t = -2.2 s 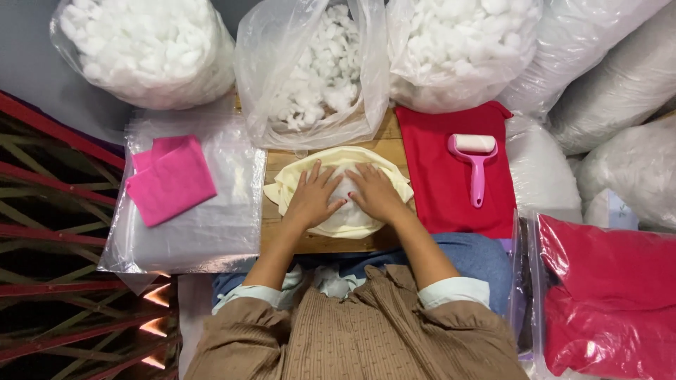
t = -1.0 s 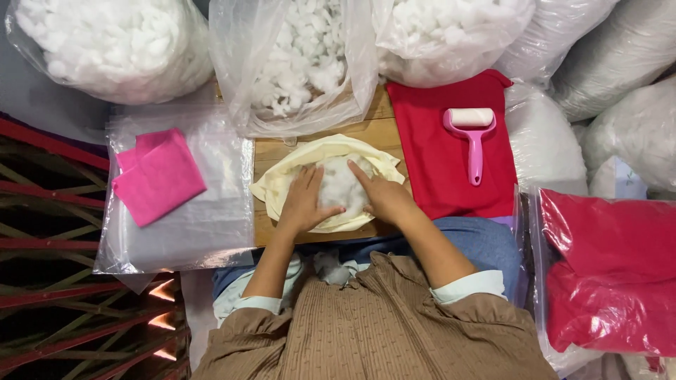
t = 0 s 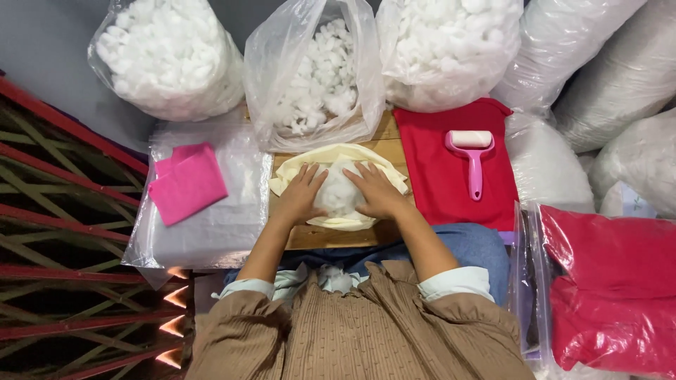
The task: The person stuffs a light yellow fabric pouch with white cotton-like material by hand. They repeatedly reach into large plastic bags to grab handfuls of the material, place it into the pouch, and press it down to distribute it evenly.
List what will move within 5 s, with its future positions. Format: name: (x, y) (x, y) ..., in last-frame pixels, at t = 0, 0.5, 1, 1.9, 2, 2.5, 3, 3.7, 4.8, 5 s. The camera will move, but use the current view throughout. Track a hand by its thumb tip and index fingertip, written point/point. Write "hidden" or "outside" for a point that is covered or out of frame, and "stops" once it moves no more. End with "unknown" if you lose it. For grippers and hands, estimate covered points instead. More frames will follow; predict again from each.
left hand: (326, 216)/(326, 173) (336, 193)/(331, 169) (286, 190)/(270, 176) (286, 175)/(286, 175) (282, 179)/(282, 178) (293, 191)/(277, 185) (281, 183)/(281, 181) (297, 153)/(296, 151) (328, 169)/(325, 163) (331, 137)/(329, 122)
right hand: (356, 210)/(344, 173) (340, 192)/(339, 167) (392, 171)/(396, 152) (390, 164)/(395, 162) (400, 159)/(403, 157) (402, 173)/(405, 159) (409, 167)/(409, 168) (381, 144)/(386, 146) (349, 178)/(350, 160) (342, 137)/(341, 123)

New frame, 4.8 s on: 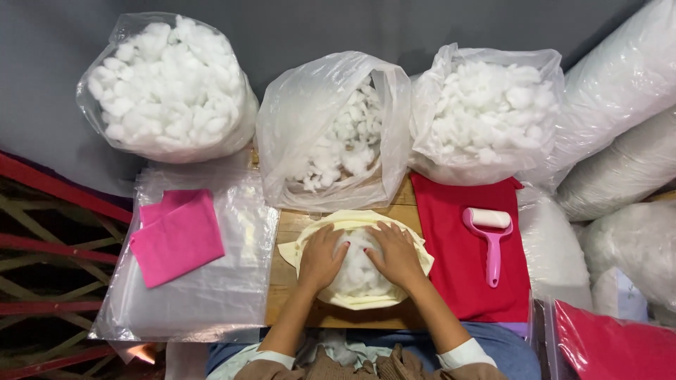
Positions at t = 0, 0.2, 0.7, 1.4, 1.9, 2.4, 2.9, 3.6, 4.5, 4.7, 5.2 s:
handful of white stuffing: hidden hidden (353, 161) (358, 257) (359, 255) (360, 253) hidden hidden hidden hidden hidden
left hand: (347, 244)/(342, 232) (352, 205)/(350, 188) (345, 172)/(347, 171) (344, 274)/(335, 255) (344, 249)/(337, 224) (343, 241)/(346, 239) (332, 252)/(341, 233) (350, 240)/(354, 223) (342, 261)/(342, 252) (339, 274)/(334, 251) (338, 282)/(324, 247)
right hand: (366, 251)/(368, 230) (363, 205)/(362, 189) (363, 173)/(358, 167) (382, 274)/(386, 253) (368, 268)/(373, 234) (377, 262)/(376, 240) (382, 256)/(398, 227) (411, 240)/(418, 227) (397, 251)/(400, 239) (395, 255)/(408, 225) (349, 241)/(344, 236)

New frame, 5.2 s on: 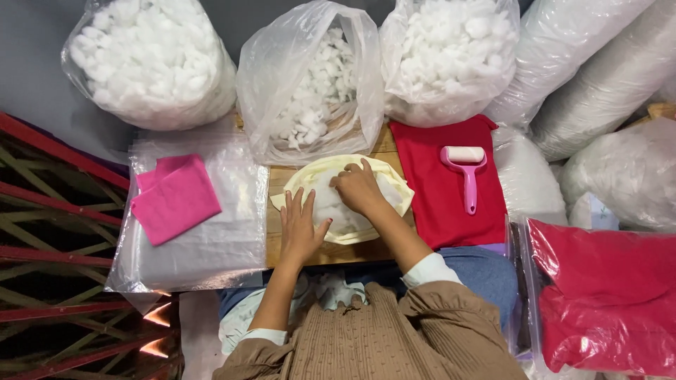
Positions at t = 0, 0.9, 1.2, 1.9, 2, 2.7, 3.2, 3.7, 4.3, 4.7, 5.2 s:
handful of white stuffing: hidden hidden hidden hidden hidden hidden hidden (318, 116) (341, 135) (350, 193) hidden
left hand: (329, 221)/(313, 192) (348, 211)/(348, 180) (346, 218)/(346, 186) (352, 205)/(339, 175) (346, 208)/(333, 179) (355, 210)/(340, 174) (315, 140)/(312, 106) (309, 119)/(310, 117) (330, 143)/(327, 124) (336, 213)/(338, 188) (342, 216)/(348, 205)
right hand: (337, 189)/(332, 185) (350, 225)/(356, 183) (365, 226)/(353, 186) (347, 204)/(353, 176) (345, 202)/(356, 175) (354, 215)/(356, 179) (324, 143)/(317, 110) (326, 114)/(322, 106) (343, 147)/(345, 137) (369, 205)/(360, 184) (369, 199)/(361, 179)

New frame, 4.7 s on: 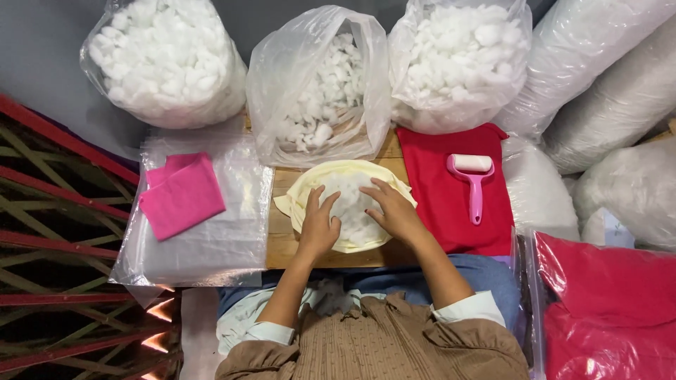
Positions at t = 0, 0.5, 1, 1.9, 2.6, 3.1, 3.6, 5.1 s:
left hand: (334, 218)/(338, 192) (342, 221)/(348, 210) (314, 210)/(322, 200) (326, 195)/(335, 193) (329, 228)/(334, 200) (332, 217)/(334, 193) (340, 236)/(344, 193) (284, 202)/(280, 199)
right hand: (368, 212)/(360, 189) (369, 205)/(362, 185) (394, 194)/(388, 177) (367, 200)/(357, 195) (356, 220)/(348, 203) (361, 230)/(359, 190) (368, 238)/(352, 194) (410, 181)/(414, 181)

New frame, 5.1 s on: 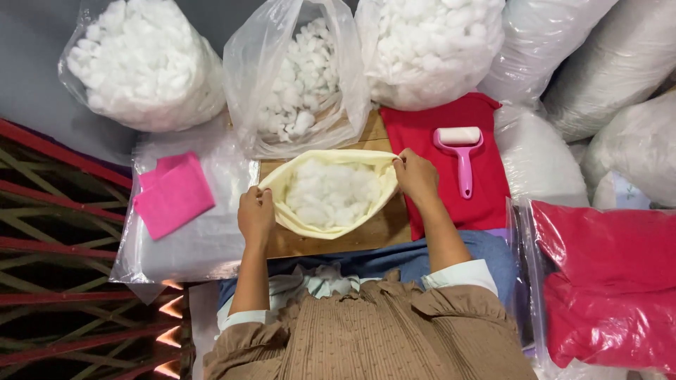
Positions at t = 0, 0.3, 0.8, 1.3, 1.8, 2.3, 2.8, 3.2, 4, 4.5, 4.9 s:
left hand: (268, 193)/(266, 191) (321, 195)/(319, 179) (308, 203)/(304, 194) (335, 216)/(317, 186) (272, 191)/(256, 181) (266, 171)/(272, 174) (265, 173)/(267, 172) (277, 211)/(268, 225) (287, 195)/(291, 192) (308, 224)/(307, 231) (293, 172)/(272, 164)
right hand: (395, 162)/(400, 161) (335, 195)/(331, 179) (347, 191)/(344, 181) (331, 213)/(329, 187) (380, 171)/(387, 162) (397, 146)/(396, 149) (405, 147)/(406, 150) (387, 167)/(392, 151) (378, 153)/(381, 158) (377, 154)/(378, 157) (380, 173)/(383, 170)

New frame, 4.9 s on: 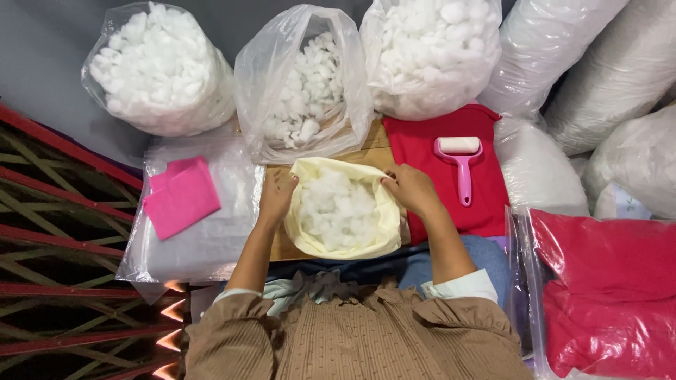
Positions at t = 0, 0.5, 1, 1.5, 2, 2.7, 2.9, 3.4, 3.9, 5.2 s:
light yellow fabric pouch: (342, 208) (338, 218) (352, 206) (363, 211) (352, 208) (346, 196) (342, 194) (338, 212) (339, 194) (343, 176)
left hand: (298, 177)/(279, 170) (298, 171)/(295, 176) (302, 207)/(307, 214) (325, 219)/(316, 222) (285, 201)/(285, 205) (276, 203)/(282, 193) (267, 189)/(274, 174) (283, 216)/(294, 198) (273, 195)/(275, 185) (290, 189)/(291, 149)
right hand: (382, 179)/(385, 177) (386, 227)/(394, 227) (393, 175)/(393, 161) (399, 172)/(401, 147) (401, 176)/(389, 169) (415, 171)/(406, 162) (411, 186)/(406, 174) (380, 199)/(379, 188) (403, 180)/(396, 164) (397, 146)/(385, 128)

